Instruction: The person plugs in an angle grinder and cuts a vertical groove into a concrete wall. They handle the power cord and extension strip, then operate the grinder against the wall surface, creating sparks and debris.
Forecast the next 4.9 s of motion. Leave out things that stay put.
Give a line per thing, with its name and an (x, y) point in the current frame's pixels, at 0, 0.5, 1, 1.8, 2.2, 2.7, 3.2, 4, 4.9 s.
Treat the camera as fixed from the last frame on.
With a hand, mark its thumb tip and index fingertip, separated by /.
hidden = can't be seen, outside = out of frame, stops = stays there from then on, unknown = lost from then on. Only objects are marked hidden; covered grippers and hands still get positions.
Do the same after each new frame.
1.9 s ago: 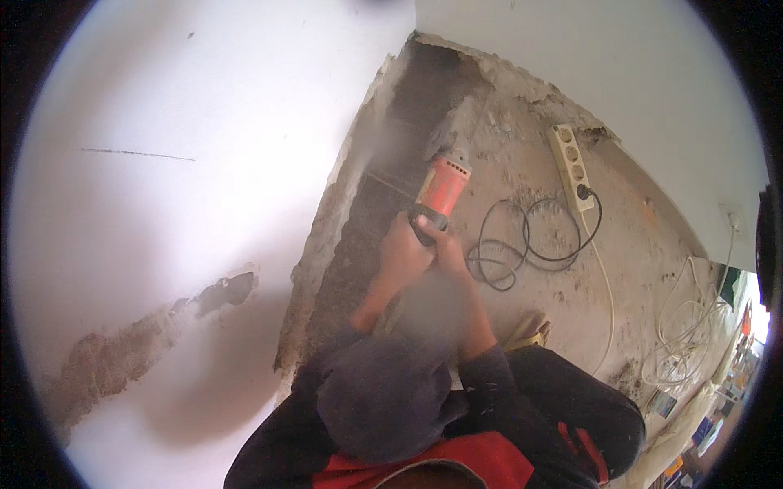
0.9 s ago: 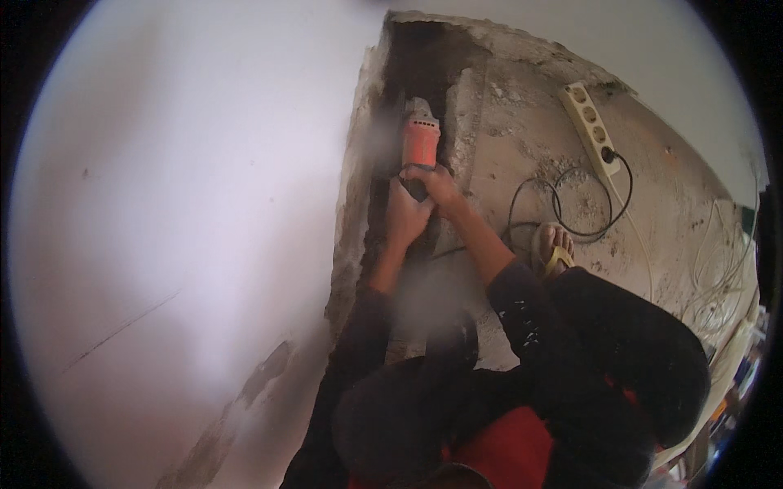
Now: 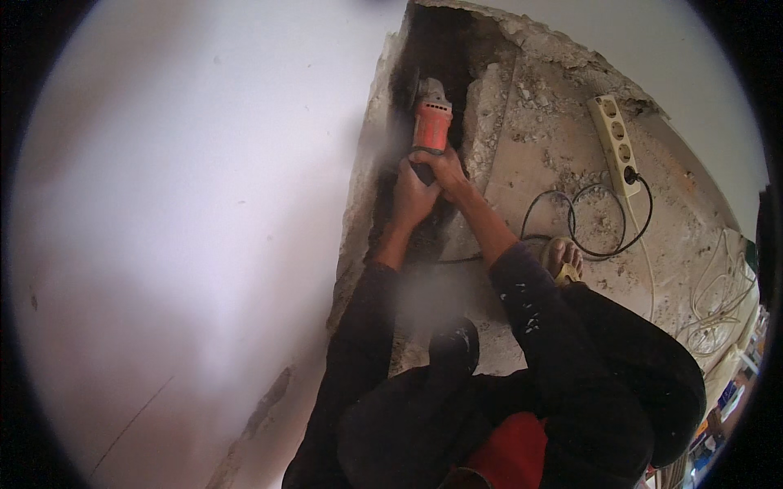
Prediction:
left hand: (445, 178)/(413, 156) (445, 178)/(414, 157) (443, 177)/(413, 159) (445, 193)/(413, 162) (441, 175)/(408, 152) (435, 193)/(402, 167) (441, 241)/(423, 220) (432, 196)/(393, 172) (441, 193)/(394, 171)

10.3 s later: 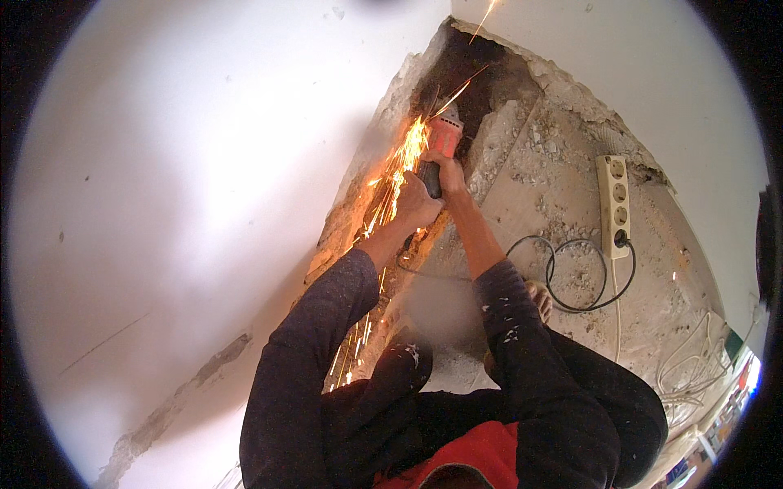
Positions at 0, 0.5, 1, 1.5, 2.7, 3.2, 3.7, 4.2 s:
orange and black angle grinder: (440, 144) (441, 142) (442, 142) (442, 142) (441, 143) (449, 147) (447, 145) (455, 137)
left hand: (443, 204)/(408, 177) (443, 203)/(412, 179) (442, 202)/(408, 174) (445, 204)/(407, 173) (448, 205)/(401, 172) (443, 214)/(411, 177) (448, 209)/(418, 180) (483, 205)/(444, 179)
right hand: (425, 155)/(422, 157) (427, 153)/(427, 157) (427, 151)/(423, 156) (426, 152)/(426, 155) (428, 155)/(428, 154) (430, 160)/(438, 154) (428, 156)/(435, 155) (440, 151)/(450, 152)

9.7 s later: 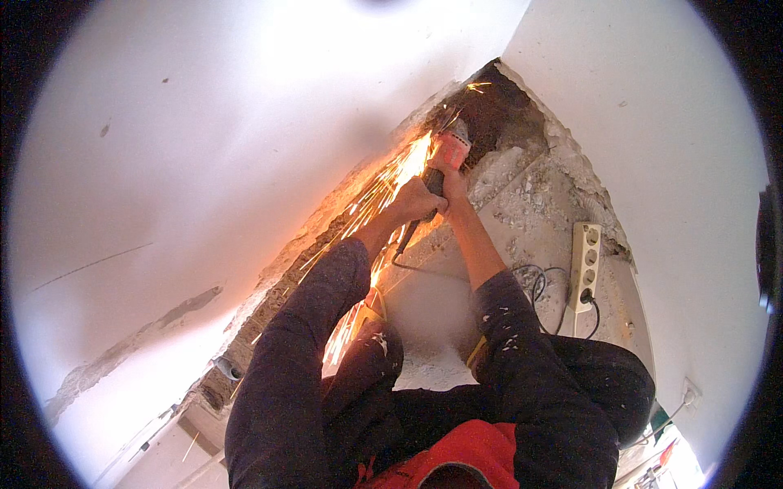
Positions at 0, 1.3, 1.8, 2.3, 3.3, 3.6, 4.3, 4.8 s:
orange and black angle grinder: (447, 156) (447, 157) (448, 157) (448, 156) (447, 158) (445, 161) (449, 160) (465, 167)
left hand: (443, 209)/(435, 207) (442, 209)/(435, 209) (443, 209)/(433, 209) (444, 207)/(433, 210) (443, 209)/(432, 210) (443, 211)/(433, 210) (442, 220)/(425, 208) (452, 225)/(434, 181)
right hand: (430, 162)/(432, 166) (431, 162)/(432, 166) (432, 162)/(432, 165) (433, 161)/(432, 164) (434, 163)/(432, 167) (432, 164)/(431, 168) (433, 165)/(431, 165) (490, 161)/(461, 152)

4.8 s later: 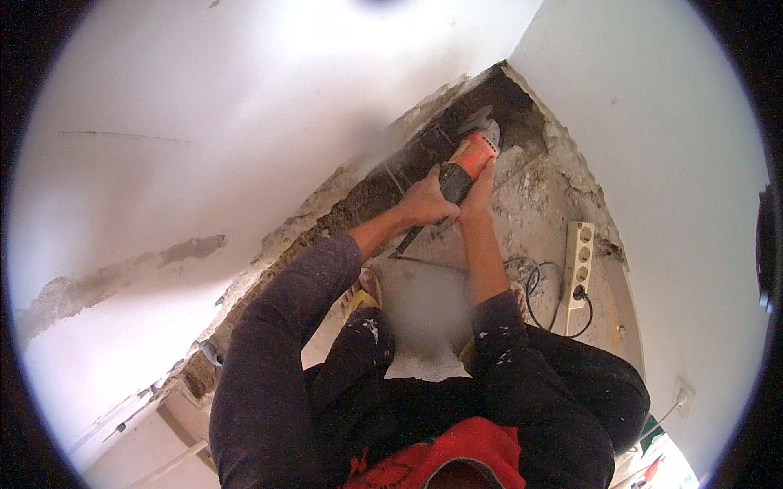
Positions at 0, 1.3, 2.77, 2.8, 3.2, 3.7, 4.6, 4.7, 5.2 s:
orange and black angle grinder: (469, 161) (494, 198) (478, 198) (476, 195) (459, 206) (471, 199) (466, 272) (458, 263) (424, 254)
left hand: (453, 213)/(438, 172) (468, 254)/(461, 189) (469, 265)/(446, 206) (467, 263)/(443, 206) (436, 275)/(414, 235) (322, 307)/(333, 296) (404, 308)/(426, 273) (406, 309)/(424, 272) (391, 313)/(398, 277)
right hand: (492, 158)/(466, 148) (509, 203)/(491, 183) (480, 185)/(467, 185) (480, 183)/(466, 184) (495, 193)/(453, 185) (472, 189)/(465, 188) (465, 265)/(474, 251) (461, 259)/(467, 242) (463, 260)/(430, 231)

